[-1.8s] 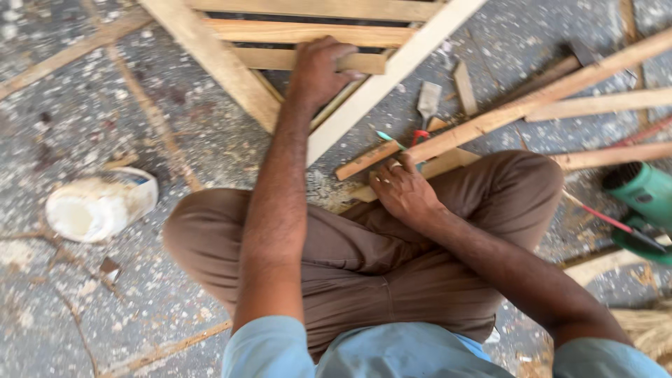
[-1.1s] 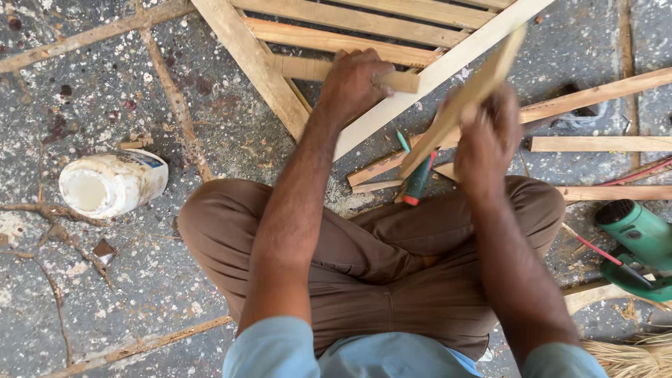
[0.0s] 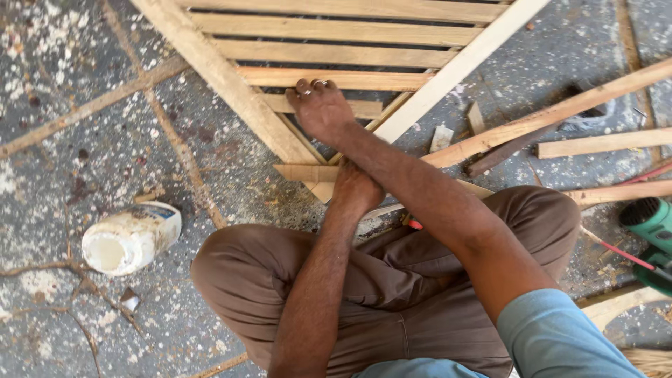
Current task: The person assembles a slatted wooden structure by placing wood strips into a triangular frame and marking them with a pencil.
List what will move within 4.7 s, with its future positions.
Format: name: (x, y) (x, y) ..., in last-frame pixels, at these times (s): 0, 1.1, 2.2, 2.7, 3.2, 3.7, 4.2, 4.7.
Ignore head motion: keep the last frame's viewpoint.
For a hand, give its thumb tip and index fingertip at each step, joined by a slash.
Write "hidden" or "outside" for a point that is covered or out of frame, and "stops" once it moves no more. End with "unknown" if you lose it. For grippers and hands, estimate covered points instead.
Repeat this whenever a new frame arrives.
long reddish wood strip: (551, 116) (597, 133) (639, 168) (620, 156) (643, 165) (652, 161) (654, 161) (648, 138)
short tan wood slat with pencil lines: (331, 174) (383, 159) (369, 190) stops
short tan wood slat with angled ends: (320, 106) (369, 142) (367, 167) stops
left hand: (388, 171)/(384, 156) (406, 176)/(377, 161) (433, 192)/(452, 185) (386, 156)/(426, 163) (433, 186)/(439, 186) (422, 187)/(425, 197) (444, 191)/(432, 178) (424, 170)/(413, 160)
right hand: (303, 107)/(292, 89) (498, 149)/(529, 130) (557, 151)/(558, 125) (545, 143)/(545, 120) (544, 156)/(553, 120) (538, 155)/(551, 117) (544, 145)/(548, 117) (566, 117)/(560, 107)

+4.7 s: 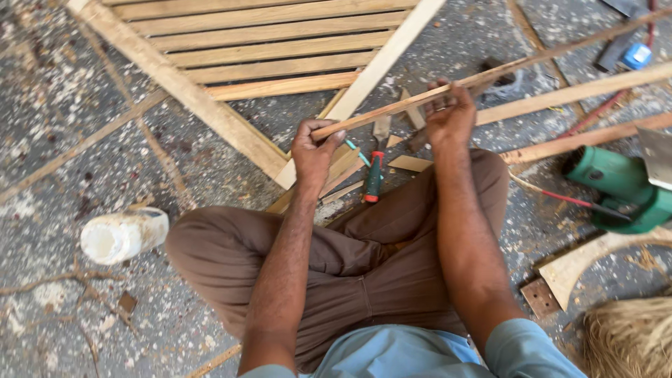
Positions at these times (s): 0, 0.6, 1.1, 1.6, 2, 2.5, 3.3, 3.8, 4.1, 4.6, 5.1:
long reddish wood strip: (488, 75) (385, 95) (379, 105) (388, 104) (381, 108) (360, 110) (320, 104) (320, 104) (324, 107) (331, 107) (332, 108)
small pale wood spacer with angled end: (411, 164) (411, 164) (411, 164) (411, 164) (390, 181) (382, 163) (220, 106) (214, 114) (214, 116) (222, 115) (219, 114)
left hand: (343, 133)/(332, 126) (220, 122)/(224, 128) (228, 127)/(204, 139) (224, 120)/(211, 121) (221, 125)/(203, 123) (221, 119)/(203, 117) (212, 126)/(187, 125) (218, 127)/(190, 124) (223, 129)/(192, 126) stops
right hand: (456, 85)/(454, 80) (409, 92)/(406, 92) (388, 106)/(387, 106) (383, 115)/(378, 117) (396, 167)/(399, 163) (390, 172)/(394, 163) (232, 111)/(217, 100) (228, 118)/(215, 107) (228, 120)/(215, 109) (243, 117)/(230, 108) (241, 117)/(227, 108)

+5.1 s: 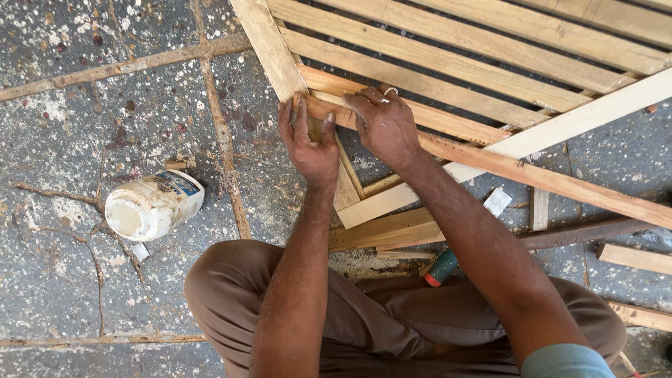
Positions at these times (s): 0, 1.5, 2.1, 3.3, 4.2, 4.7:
long reddish wood strip: (487, 162) (487, 167) (476, 162) (472, 158) (468, 157) (465, 156)
left hand: (331, 117)/(301, 97) (343, 121)/(305, 100) (350, 125)/(312, 102) (332, 118)/(295, 102) (352, 127)/(291, 98) (354, 127)/(291, 98)

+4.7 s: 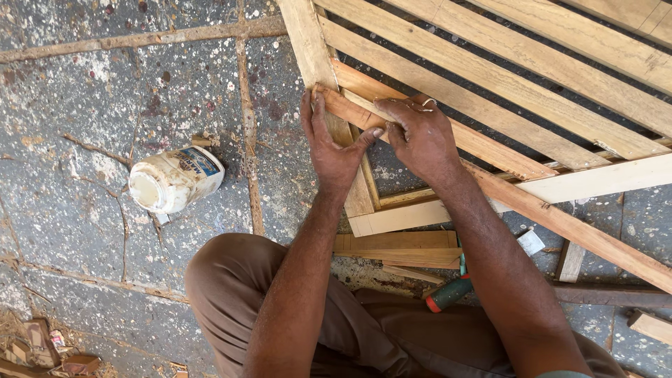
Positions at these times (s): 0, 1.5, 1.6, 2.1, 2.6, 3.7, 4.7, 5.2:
long reddish wood strip: (498, 189) (507, 204) (511, 211) (499, 210) (514, 206) (516, 214) (529, 215) (511, 209)
mint green pencil: (463, 264) (463, 264) (463, 264) (463, 264) (463, 264) (463, 264) (466, 255) (498, 258)
small pale wood spacer with angled end: (368, 106) (369, 107) (376, 114) (480, 182) (491, 180) (560, 195) (560, 302) (572, 265)
left hand: (381, 133)/(318, 92) (372, 134)/(312, 96) (370, 136)/(312, 98) (375, 139)/(316, 99) (374, 138)/(319, 100) (377, 140)/(318, 107) (388, 130)/(325, 96) (387, 130)/(325, 95)
right hand: (389, 126)/(379, 102) (390, 134)/(394, 109) (398, 135)/(401, 116) (509, 204)/(514, 189) (506, 215)/(528, 181) (598, 225)/(605, 212) (463, 251)/(481, 256) (523, 252)/(522, 248)

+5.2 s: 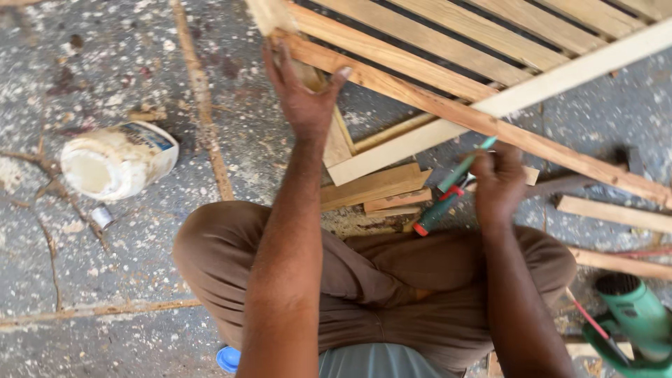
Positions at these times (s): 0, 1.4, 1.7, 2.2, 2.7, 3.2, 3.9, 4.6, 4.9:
long reddish wood strip: (470, 119) (478, 107) (468, 99) (455, 92) (453, 89) (456, 90) (458, 92) (447, 86) (441, 85)
mint green pencil: (466, 164) (363, 43) (362, 52) (361, 60) (356, 56) (361, 58) (362, 59) (363, 52) (354, 56)
left hand: (349, 69)/(279, 39) (300, 35)/(259, 11) (303, 37)/(278, 27) (309, 43)/(284, 34) (309, 40)/(284, 30) (310, 40)/(285, 33) (312, 43)/(287, 36) (310, 48)/(285, 42) (312, 56)/(287, 52)
right hand: (485, 153)/(483, 150) (337, 40)/(335, 37) (343, 54)/(340, 41) (343, 64)/(337, 52) (336, 61)/(332, 48) (343, 65)/(338, 53) (345, 65)/(338, 51) (345, 57)/(338, 44) (337, 55)/(334, 44)

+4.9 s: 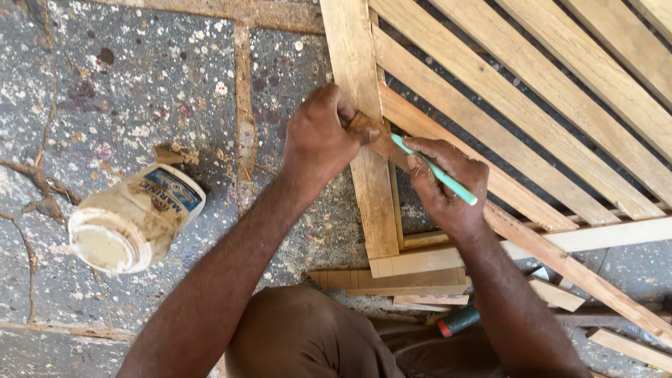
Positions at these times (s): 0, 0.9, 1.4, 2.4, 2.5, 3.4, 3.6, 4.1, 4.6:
long reddish wood strip: (522, 235) (519, 222) (522, 225) (520, 239) (521, 242) (534, 256) (528, 253) (505, 238) (502, 236)
mint green pencil: (435, 170) (430, 176) (431, 179) (437, 197) (435, 194) (521, 312) (510, 299) (517, 297) (516, 296)
left hand: (375, 131)/(348, 121) (383, 141)/(354, 126) (385, 140)/(355, 126) (382, 135)/(352, 119) (381, 136)/(352, 119) (360, 125)/(344, 104) (360, 128)/(344, 111) (360, 128)/(349, 114) (367, 129)/(354, 116)
right hand: (413, 156)/(413, 141) (409, 164)/(411, 146) (412, 165)/(412, 148) (417, 184)/(417, 170) (419, 180)/(416, 168) (515, 292)/(521, 281) (507, 280)/(512, 269) (513, 278)/(520, 272) (513, 277)/(522, 270)

